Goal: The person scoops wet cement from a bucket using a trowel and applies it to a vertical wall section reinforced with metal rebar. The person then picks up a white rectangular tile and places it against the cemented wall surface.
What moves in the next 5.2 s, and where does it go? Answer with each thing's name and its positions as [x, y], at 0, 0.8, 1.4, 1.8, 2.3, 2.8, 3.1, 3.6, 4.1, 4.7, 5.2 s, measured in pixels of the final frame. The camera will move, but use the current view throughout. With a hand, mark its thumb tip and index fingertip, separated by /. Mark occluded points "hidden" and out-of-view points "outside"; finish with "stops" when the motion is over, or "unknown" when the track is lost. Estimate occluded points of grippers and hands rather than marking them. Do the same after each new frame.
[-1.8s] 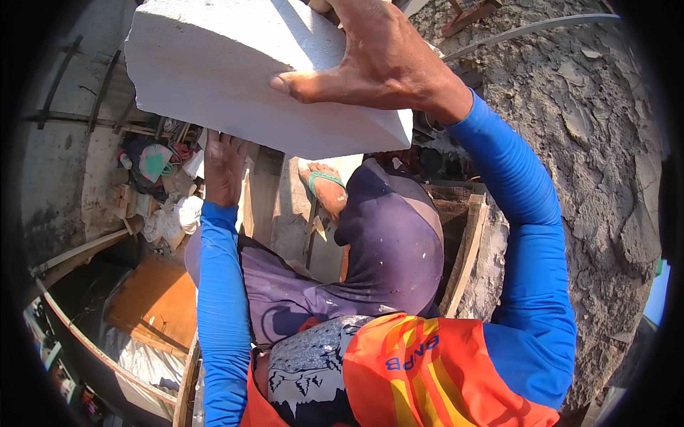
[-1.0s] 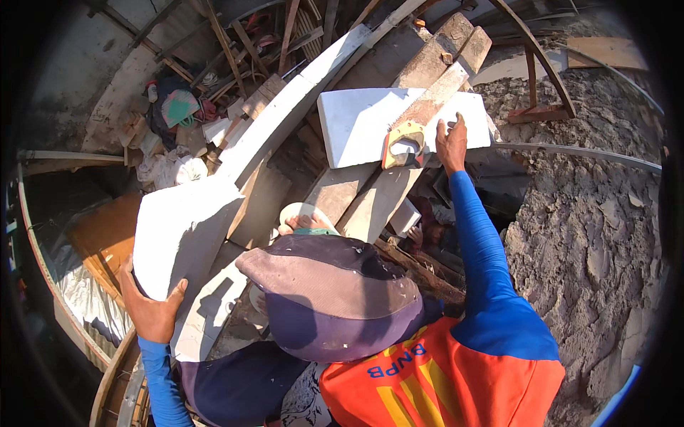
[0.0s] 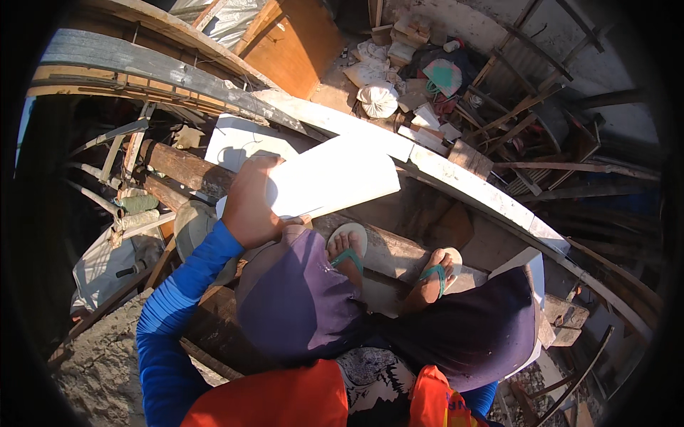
white cut concrete block: [321, 181] [285, 233] [189, 232] [110, 212] [175, 177] stops
wooden-handled trowel: hidden hidden [294, 250] [305, 239] [301, 208] [414, 84] [357, 100] [310, 91] [301, 95] [298, 96] [291, 94]
left hand: [301, 211]/[281, 158] [295, 249]/[262, 221] [191, 280]/[154, 251] [100, 228]/[72, 211] [174, 192]/[153, 179] [177, 190]/[157, 177] [175, 184]/[153, 175] [173, 183]/[151, 173] [173, 190]/[149, 178] stops
right hand: [525, 303]/[521, 301] [347, 190]/[341, 175] [311, 222]/[308, 218] [302, 271]/[292, 262] [318, 254]/[314, 244] [458, 104]/[444, 74] [384, 100]/[378, 88] [341, 91]/[333, 84] [328, 98]/[323, 86] [325, 99]/[317, 89] [323, 96]/[313, 88]

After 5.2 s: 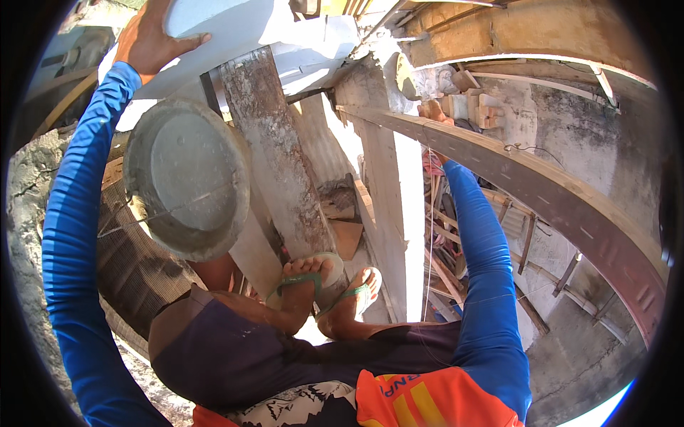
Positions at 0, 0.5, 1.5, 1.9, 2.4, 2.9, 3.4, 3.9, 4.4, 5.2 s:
white cut concrete block: [214, 30] [216, 34] [214, 39] [208, 38] [214, 32] [214, 39] [210, 38] [213, 41] [217, 24] [175, 60]
wooden-handled trowel: [411, 88] [417, 92] [430, 146] [422, 109] [414, 109] [420, 107] [418, 108] [449, 157] [447, 180] [497, 199]
left hand: [197, 42]/outside [199, 38]/outside [201, 36]/outside [198, 38]/outside [198, 38]/outside [196, 40]/outside [196, 38]/outside [200, 35]/outside [196, 28]/outside [158, 192]/[116, 151]
right hand: [425, 127]/[429, 111] [438, 127]/[438, 112] [444, 154]/[451, 143] [451, 150]/[457, 140] [448, 151]/[454, 140] [447, 146]/[454, 136] [443, 141]/[450, 130] [461, 178]/[467, 166] [453, 214]/[457, 197] [480, 233]/[493, 225]

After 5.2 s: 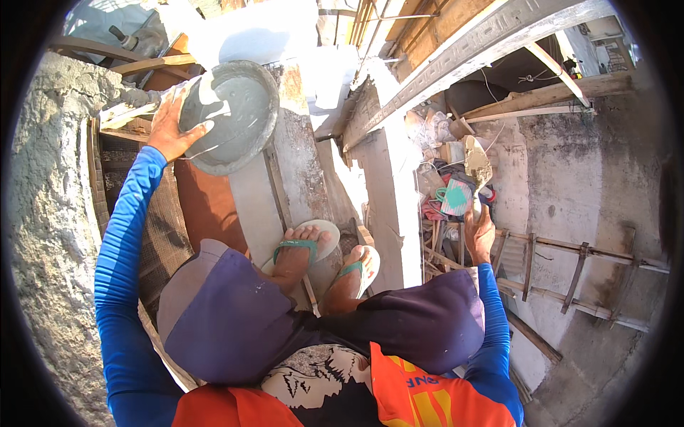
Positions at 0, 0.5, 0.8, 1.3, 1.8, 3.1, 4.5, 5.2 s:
wooden-handled trowel: [478, 176] [370, 168] [367, 192] [365, 218] [369, 173] [469, 228] [435, 208] [320, 153]
grey cement bucket: [228, 117] [231, 117] [228, 119] [226, 121] [246, 119] [238, 126] [258, 124] [272, 133]
left hand: [203, 124]/[187, 83] [195, 119]/[179, 113] [186, 122]/[179, 121] [177, 122]/[182, 120] [190, 117]/[194, 115] [184, 123]/[189, 123] [217, 139]/[213, 120] [228, 140]/[230, 130]
right hand: [469, 212]/[480, 206] [371, 208]/[378, 196] [345, 225]/[346, 234] [384, 252]/[388, 262] [387, 225]/[393, 213] [490, 254]/[490, 255] [451, 243]/[455, 233] [356, 180]/[359, 171]

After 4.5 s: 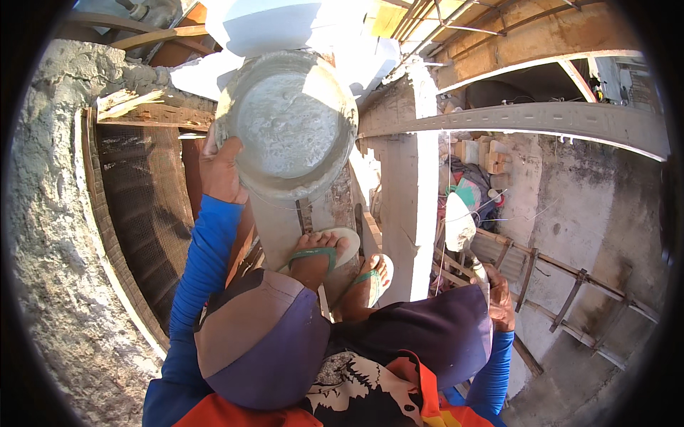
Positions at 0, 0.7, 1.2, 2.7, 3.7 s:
wooden-handled trowel: [463, 237] [360, 174] [475, 208] [441, 208] [444, 157]
grey cement bucket: [286, 125] [302, 136] [261, 129] [243, 128] [259, 135]
left hand: [237, 141]/[233, 116] [251, 142]/[253, 129] [209, 135]/[217, 127] [198, 129]/[208, 127] [210, 142]/[215, 142]
right hand: [473, 275]/[477, 264] [398, 211]/[398, 196] [477, 242]/[482, 230] [442, 233]/[447, 221] [462, 179]/[462, 167]

